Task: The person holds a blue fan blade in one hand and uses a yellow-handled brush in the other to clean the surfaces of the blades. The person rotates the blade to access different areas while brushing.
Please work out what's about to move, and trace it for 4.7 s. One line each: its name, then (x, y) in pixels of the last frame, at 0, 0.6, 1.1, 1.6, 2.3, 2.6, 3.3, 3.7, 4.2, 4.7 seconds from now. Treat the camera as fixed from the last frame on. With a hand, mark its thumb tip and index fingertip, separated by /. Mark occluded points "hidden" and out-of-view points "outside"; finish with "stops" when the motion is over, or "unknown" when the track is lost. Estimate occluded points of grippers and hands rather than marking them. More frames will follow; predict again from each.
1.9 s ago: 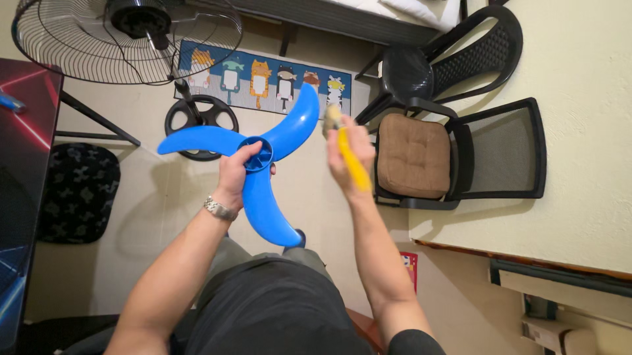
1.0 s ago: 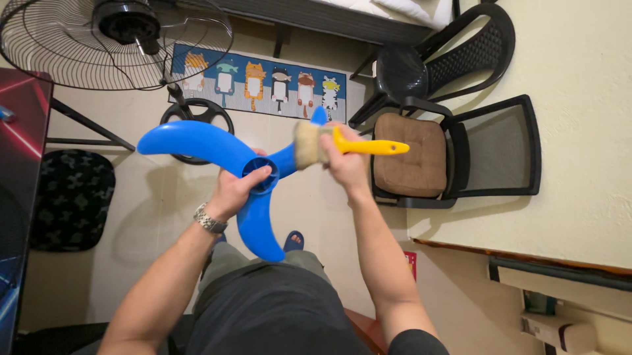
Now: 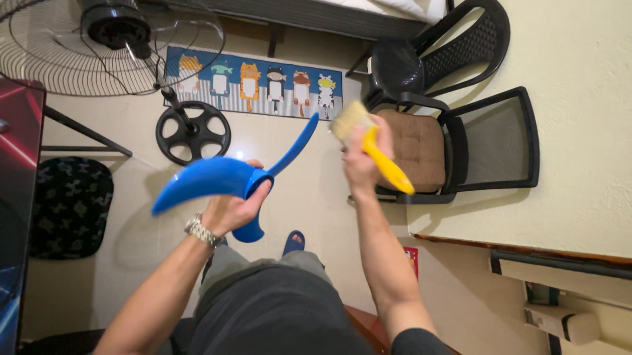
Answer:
blue three-bladed fan blade: (257, 182) (272, 183) (273, 177) (266, 181) (265, 179) (268, 183) (239, 179) (253, 174) (263, 182) (264, 192)
yellow-handled paintbrush: (369, 143) (369, 168) (331, 170) (361, 152) (335, 165) (322, 180) (388, 177) (326, 182) (329, 188) (337, 196)
left hand: (269, 186)/(264, 171) (285, 188)/(280, 182) (281, 184)/(278, 171) (276, 187)/(273, 178) (275, 187)/(273, 173) (279, 191)/(278, 174) (243, 177)/(255, 167) (253, 163)/(269, 171) (261, 170)/(276, 189) (263, 180)/(278, 189)
right hand: (359, 125)/(365, 116) (356, 158)/(360, 142) (318, 168)/(319, 153) (351, 140)/(358, 128) (321, 157)/(327, 142) (316, 171)/(326, 152) (364, 189)/(359, 171) (309, 182)/(310, 175) (315, 184)/(320, 166) (330, 190)/(332, 175)

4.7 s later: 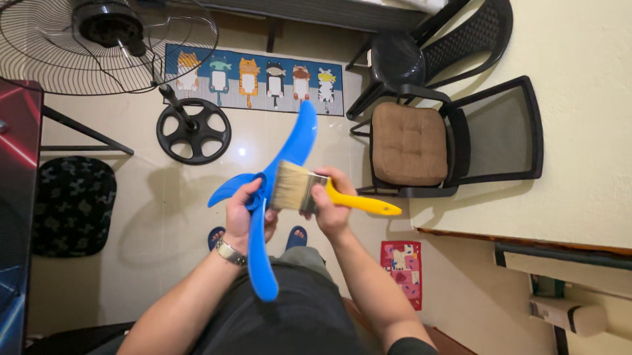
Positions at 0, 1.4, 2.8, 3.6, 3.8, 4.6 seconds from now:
blue three-bladed fan blade: (258, 190) (260, 171) (248, 175) (234, 171) (234, 173) (207, 145)
yellow-handled paintbrush: (331, 193) (319, 171) (327, 180) (323, 190) (323, 172) (354, 198)
left hand: (257, 179)/(272, 188) (263, 163)/(263, 149) (250, 167)/(230, 150) (236, 165)/(214, 146) (237, 168)/(215, 151) (200, 137)/(206, 135)
right hand: (323, 187)/(325, 172) (303, 167)/(309, 146) (316, 174)/(325, 152) (311, 185)/(320, 165) (311, 165)/(316, 151) (345, 188)/(355, 171)

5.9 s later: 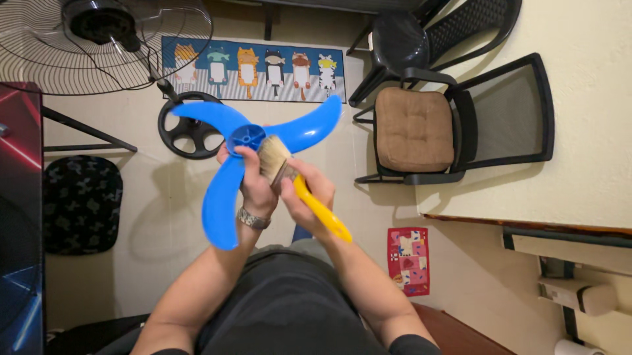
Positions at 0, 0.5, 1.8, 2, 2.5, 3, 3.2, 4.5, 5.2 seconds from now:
yellow-handled paintbrush: (299, 184) (339, 155) (328, 183) (344, 170) (359, 177) (371, 185) (401, 187) (366, 181) (396, 168)
left hand: (240, 147)/(234, 135) (251, 161)/(238, 133) (238, 127)/(231, 130) (239, 129)/(239, 130) (236, 137)/(252, 138) (239, 139)/(250, 134) (240, 142)/(249, 134) (253, 136)/(241, 124) (247, 133)/(239, 124)
right hand: (293, 179)/(301, 161) (316, 155)/(318, 139) (319, 177)/(328, 156) (340, 159)/(346, 141) (351, 169)/(355, 151) (366, 176)/(372, 158) (395, 175)/(399, 157) (374, 170)/(366, 156) (396, 157)/(397, 147)

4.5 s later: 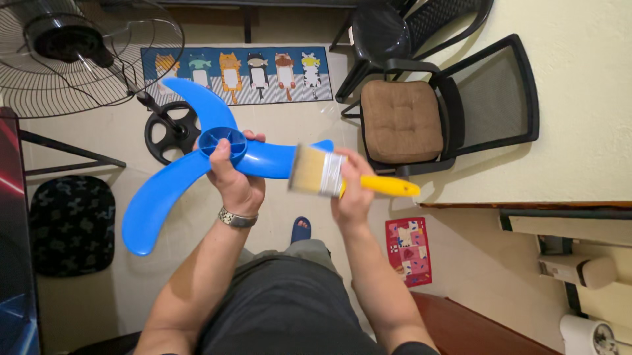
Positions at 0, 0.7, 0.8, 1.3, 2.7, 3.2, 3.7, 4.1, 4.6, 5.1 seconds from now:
blue three-bladed fan blade: (222, 145) (217, 145) (219, 146) (239, 143) (261, 157) (250, 152) (253, 154) (245, 159) (232, 158) (236, 167)
yellow-handled paintbrush: (346, 177) (375, 161) (391, 175) (401, 183) (327, 148) (349, 146) (325, 149) (329, 156) (351, 163) (345, 164)
left hand: (223, 143)/(210, 131) (217, 140)/(210, 131) (214, 137)/(221, 133) (227, 131)/(249, 132) (262, 164)/(268, 145) (244, 141)/(256, 132) (250, 144)/(241, 128) (244, 153)/(228, 134) (229, 153)/(214, 137) (239, 168)/(213, 154)
right hand: (353, 165)/(344, 152) (373, 150)/(374, 140) (388, 163)/(385, 151) (396, 173)/(390, 158) (312, 127)/(312, 134) (354, 128)/(333, 118) (325, 133)/(324, 119) (328, 149)/(337, 130) (353, 158)/(352, 157) (356, 157)/(343, 149)

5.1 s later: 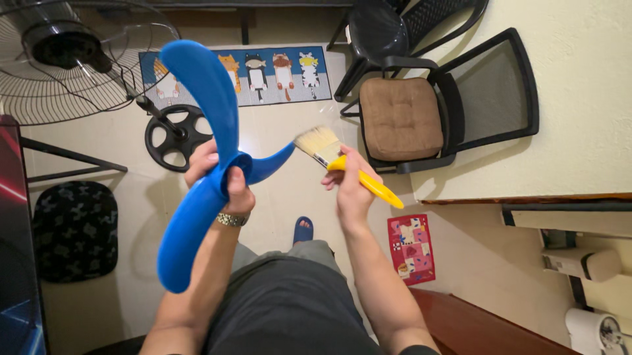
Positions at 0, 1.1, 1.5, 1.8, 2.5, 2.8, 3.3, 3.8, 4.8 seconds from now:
blue three-bladed fan blade: (233, 170) (240, 177) (238, 176) (238, 176) (229, 152) (240, 155) (242, 139) (237, 143) (255, 150)
yellow-handled paintbrush: (343, 163) (324, 171) (331, 169) (332, 165) (309, 180) (310, 169) (301, 181) (329, 172) (318, 184)
left hand: (237, 170)/(210, 157) (246, 191)/(222, 171) (243, 183)/(219, 166) (243, 176)/(219, 160) (202, 152)/(206, 137) (219, 167)/(213, 137) (224, 148)/(225, 128) (224, 144)/(226, 137) (245, 144)/(248, 145)
right hand: (354, 155)/(340, 147) (319, 170)/(323, 148) (323, 169)/(333, 143) (326, 161)/(333, 136) (308, 169)/(300, 154) (312, 160)/(309, 142) (301, 182)/(307, 159) (328, 170)/(338, 151) (313, 183)/(309, 166)

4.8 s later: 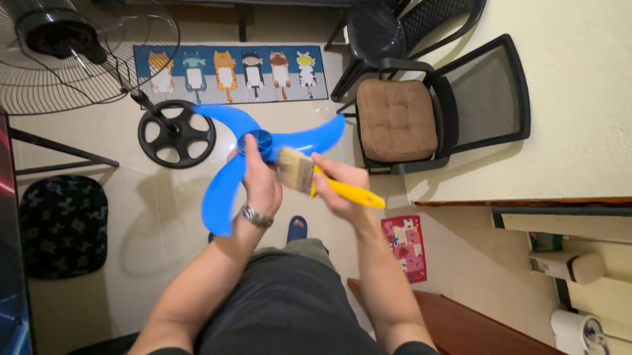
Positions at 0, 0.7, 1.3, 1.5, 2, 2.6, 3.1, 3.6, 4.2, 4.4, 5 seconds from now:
blue three-bladed fan blade: (256, 145) (271, 149) (259, 146) (260, 142) (234, 143) (234, 148) (237, 154) (257, 153) (277, 155) stops
yellow-handled paintbrush: (319, 179) (321, 174) (311, 179) (297, 179) (365, 165) (382, 175) (369, 192) (360, 168) (317, 176) (315, 176) (328, 167)
left hand: (247, 139)/(249, 140) (269, 147)/(257, 137) (245, 145)/(245, 134) (240, 142)/(249, 135) (232, 142)/(222, 133) (228, 143)/(229, 141) (232, 148)/(235, 146) (231, 151)/(243, 135) (258, 153)/(278, 134) (266, 155)/(283, 139) (259, 149)/(278, 139)
right hand: (315, 179)/(311, 161) (310, 176)/(302, 159) (312, 164)/(309, 151) (302, 174)/(303, 156) (363, 157)/(366, 146) (384, 178)/(389, 164) (372, 189)/(372, 174) (369, 169)/(375, 144) (304, 168)/(300, 156) (303, 169)/(299, 160) (315, 154)/(312, 151)

